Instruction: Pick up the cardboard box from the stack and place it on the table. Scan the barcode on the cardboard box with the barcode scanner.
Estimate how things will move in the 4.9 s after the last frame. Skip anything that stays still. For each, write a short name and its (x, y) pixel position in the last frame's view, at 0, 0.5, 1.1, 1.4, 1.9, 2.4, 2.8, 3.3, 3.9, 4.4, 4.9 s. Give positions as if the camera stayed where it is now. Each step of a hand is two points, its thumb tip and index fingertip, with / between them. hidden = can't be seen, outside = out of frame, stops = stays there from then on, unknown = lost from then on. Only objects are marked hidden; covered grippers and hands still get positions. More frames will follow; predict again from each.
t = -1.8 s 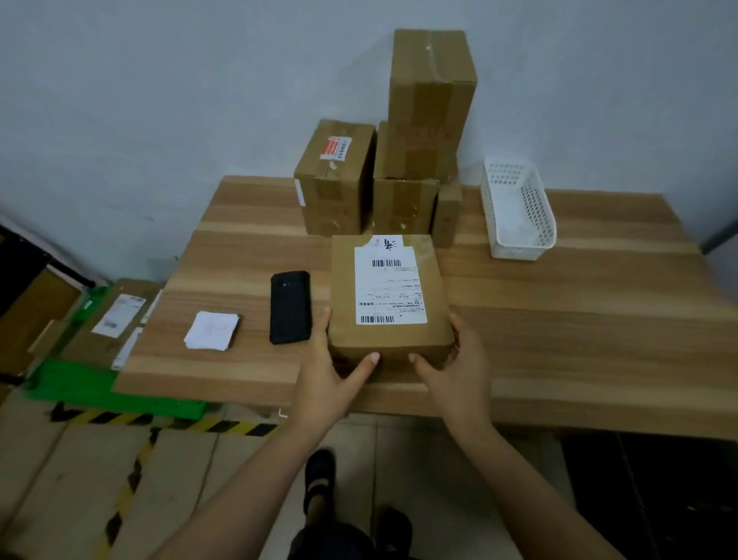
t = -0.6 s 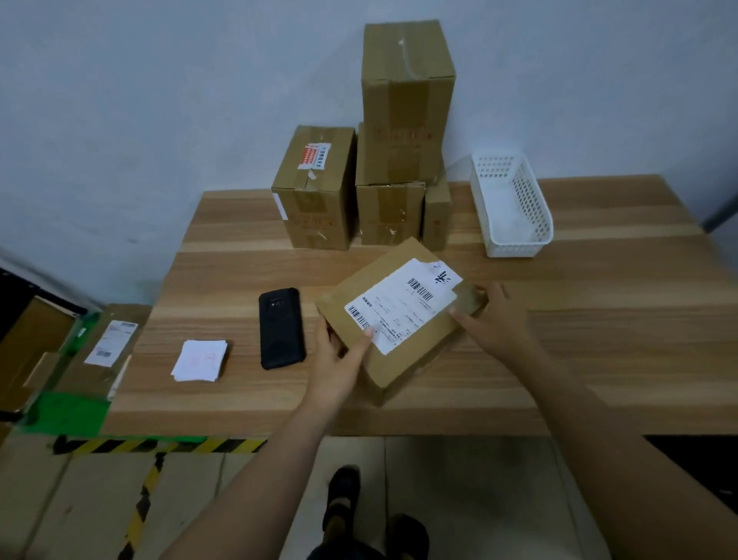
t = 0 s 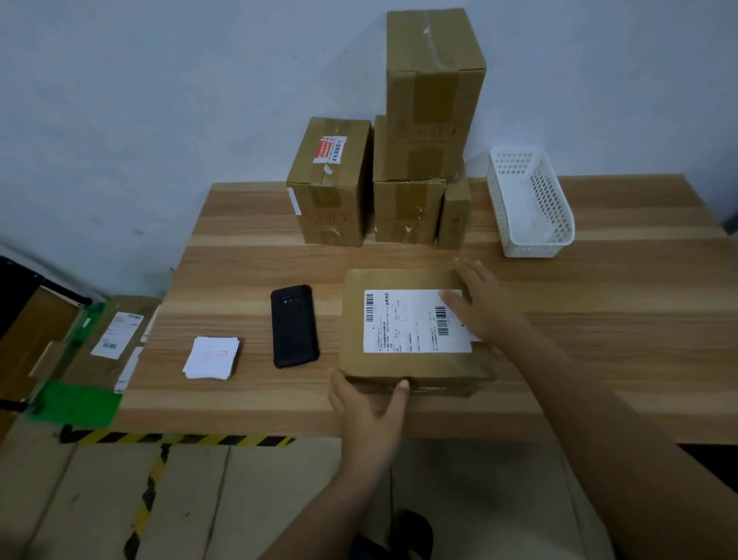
black handheld barcode scanner: (294, 326) (294, 326) (294, 326) (294, 326) (288, 317) (326, 211) (433, 218) (476, 221) (468, 204) (319, 251) (282, 310)
left hand: (407, 381)/(336, 357) (399, 336)/(372, 302) (341, 339)/(330, 303) (255, 326)/(253, 298) (227, 337)/(222, 314) (275, 234)/(272, 196) (366, 258)/(363, 215) (381, 303)/(379, 261) (381, 297)/(373, 257) (270, 302)/(255, 274) (195, 348)/(190, 339)
right hand: (444, 290)/(457, 258) (476, 349)/(488, 331) (411, 322)/(424, 298) (298, 305)/(310, 283) (265, 330)/(308, 318) (308, 238)/(351, 200) (449, 244)/(443, 186) (463, 238)/(437, 223) (477, 229)/(441, 206) (316, 286)/(329, 227) (257, 328)/(298, 310)

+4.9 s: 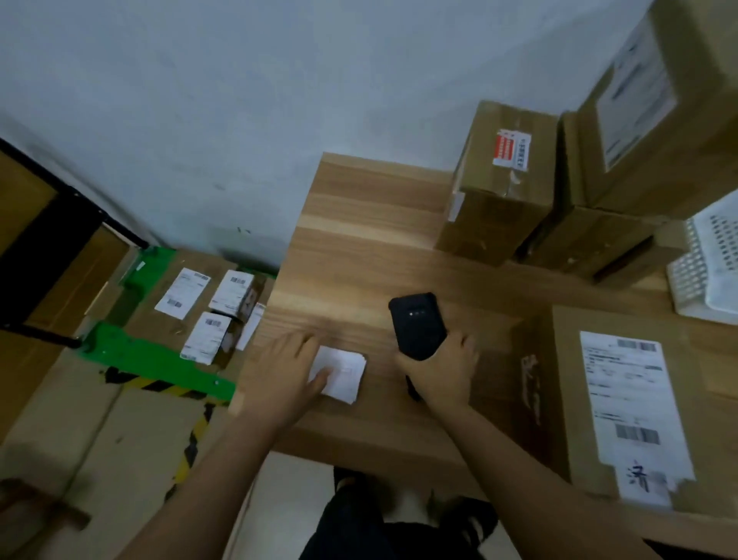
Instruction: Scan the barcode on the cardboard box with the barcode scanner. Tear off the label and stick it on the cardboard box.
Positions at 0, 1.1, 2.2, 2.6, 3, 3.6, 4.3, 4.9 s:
black handheld barcode scanner: (421, 336) (432, 359) stops
white sticker label with red writing: (337, 373) (335, 373) (352, 308) (453, 157) hidden hidden hidden hidden
left hand: (326, 368)/(316, 352) (332, 394)/(324, 360) (339, 318)/(333, 308) (407, 164)/(414, 169) unknown
right hand: (395, 355)/(439, 339) (352, 361)/(362, 358) (386, 295)/(378, 301) (509, 175)/(486, 188) unknown

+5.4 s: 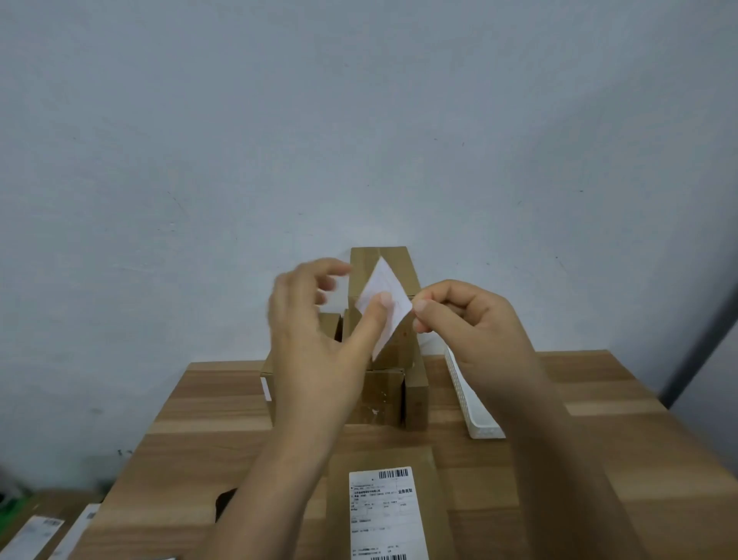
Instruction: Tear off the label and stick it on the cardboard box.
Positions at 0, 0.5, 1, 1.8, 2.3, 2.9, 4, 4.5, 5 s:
white sticker label with red writing: (383, 306) (429, 369) (389, 364) (324, 319) (289, 335) (317, 348) (403, 395) (394, 422) (365, 443)
label backing paper: hidden hidden hidden hidden hidden (354, 355) (480, 388) hidden hidden
left hand: (390, 293)/(357, 267) (428, 345)/(432, 330) (386, 341)/(392, 328) (312, 325)/(320, 313) (280, 324)/(293, 313) (284, 335)/(297, 344) (386, 387)/(393, 391) (379, 407)/(386, 411) (341, 464)/(351, 494)
right hand: (414, 300)/(407, 313) (436, 337)/(426, 345) (396, 334)/(388, 343) (328, 328)/(318, 338) (299, 321)/(296, 329) (376, 359)/(371, 374) (481, 389)/(482, 385) (392, 385)/(401, 413) (393, 449)/(389, 457)

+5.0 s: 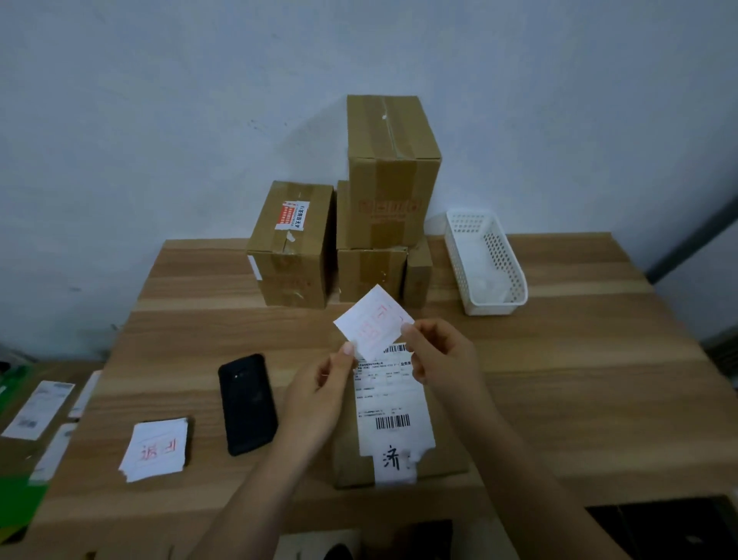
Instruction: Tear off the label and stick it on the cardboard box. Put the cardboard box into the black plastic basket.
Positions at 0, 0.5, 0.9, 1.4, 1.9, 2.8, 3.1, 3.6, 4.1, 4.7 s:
flat cardboard box with shipping label: (394, 406) (394, 406) (394, 406) (394, 406) (394, 406) (394, 406) (391, 400) (455, 398) outside outside
white sticker label with red writing: (374, 322) (403, 350) (424, 380) (434, 444) (433, 454) (433, 452) (436, 452) (499, 469) outside hidden
left hand: (349, 343)/(359, 369) (386, 363)/(384, 385) (398, 385)/(390, 413) (409, 448)/(399, 455) (413, 459)/(395, 465) (425, 477)/(413, 434) (410, 471)/(351, 399) (465, 499)/(407, 396) outside unknown
right hand: (405, 328)/(400, 336) (428, 353)/(435, 360) (447, 366)/(452, 377) (454, 429)/(463, 441) (450, 442)/(469, 453) (436, 465)/(433, 419) (426, 481)/(463, 399) (472, 498)/(508, 432) outside unknown

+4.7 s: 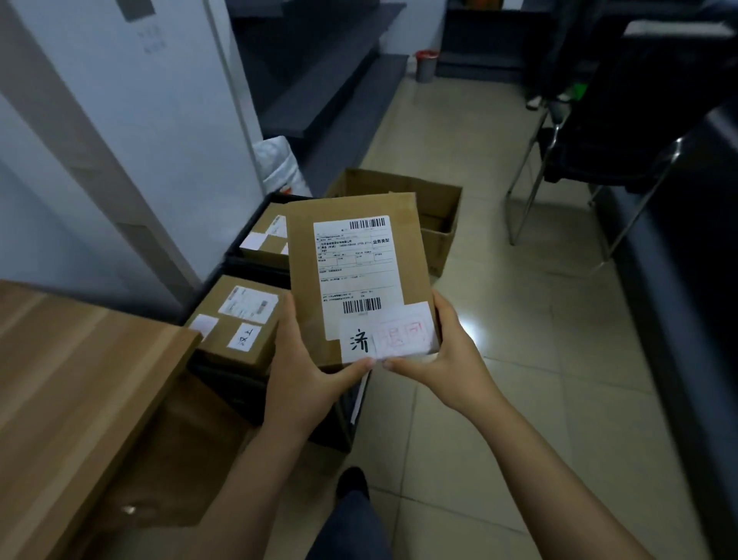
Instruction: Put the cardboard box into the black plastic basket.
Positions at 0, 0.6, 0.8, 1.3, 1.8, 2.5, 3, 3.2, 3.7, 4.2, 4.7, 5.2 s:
flat cardboard box with shipping label: (359, 279) (407, 120) (415, 102) (427, 66) (362, 71) (337, 122) (348, 179) (346, 200) (346, 241) (347, 266) (349, 278) (349, 279)
white sticker label with red writing: (405, 331) (433, 169) (437, 146) (447, 97) (384, 92) (351, 120) (350, 164) (345, 185) (343, 222) (345, 246) (343, 257) hidden
left hand: (376, 361)/(294, 284) (414, 182)/(359, 137) (423, 156)/(371, 118) (441, 106)/(392, 88) (384, 103)/(336, 92) (370, 127)/(348, 140) (376, 174)/(367, 196) (370, 191)/(367, 216) (362, 220)/(363, 240) (358, 244)/(363, 265) (361, 252)/(363, 274) (360, 231)/(351, 243)
right hand: (385, 367)/(415, 288) (419, 189)/(444, 146) (424, 167)/(450, 126) (438, 111)/(447, 83) (384, 102)/(375, 77) (366, 129)/(324, 116) (364, 168)/(327, 168) (361, 182)/(325, 193) (354, 221)/(325, 235) (352, 244)/(333, 261) (346, 253)/(337, 270) (347, 232)/(336, 241)

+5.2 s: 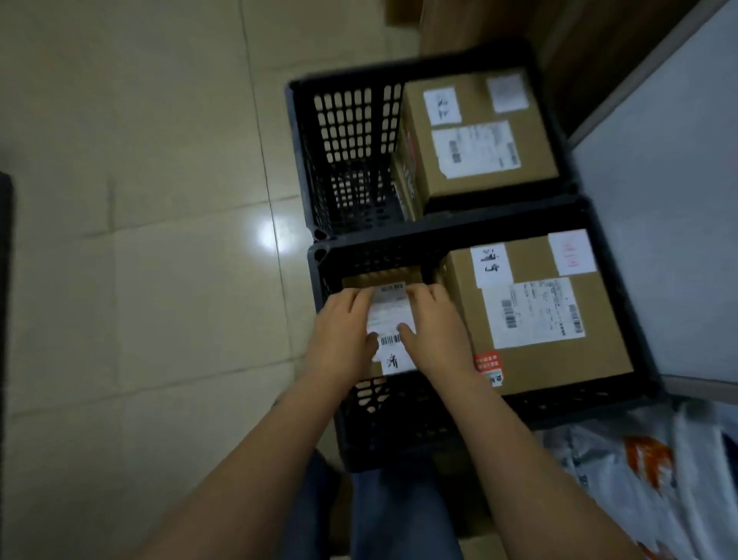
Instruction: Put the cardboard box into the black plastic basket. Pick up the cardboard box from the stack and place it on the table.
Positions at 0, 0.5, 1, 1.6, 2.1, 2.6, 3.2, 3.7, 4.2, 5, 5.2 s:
left hand: (371, 330)/(369, 286) outside unknown
right hand: (400, 321)/(406, 285) outside unknown

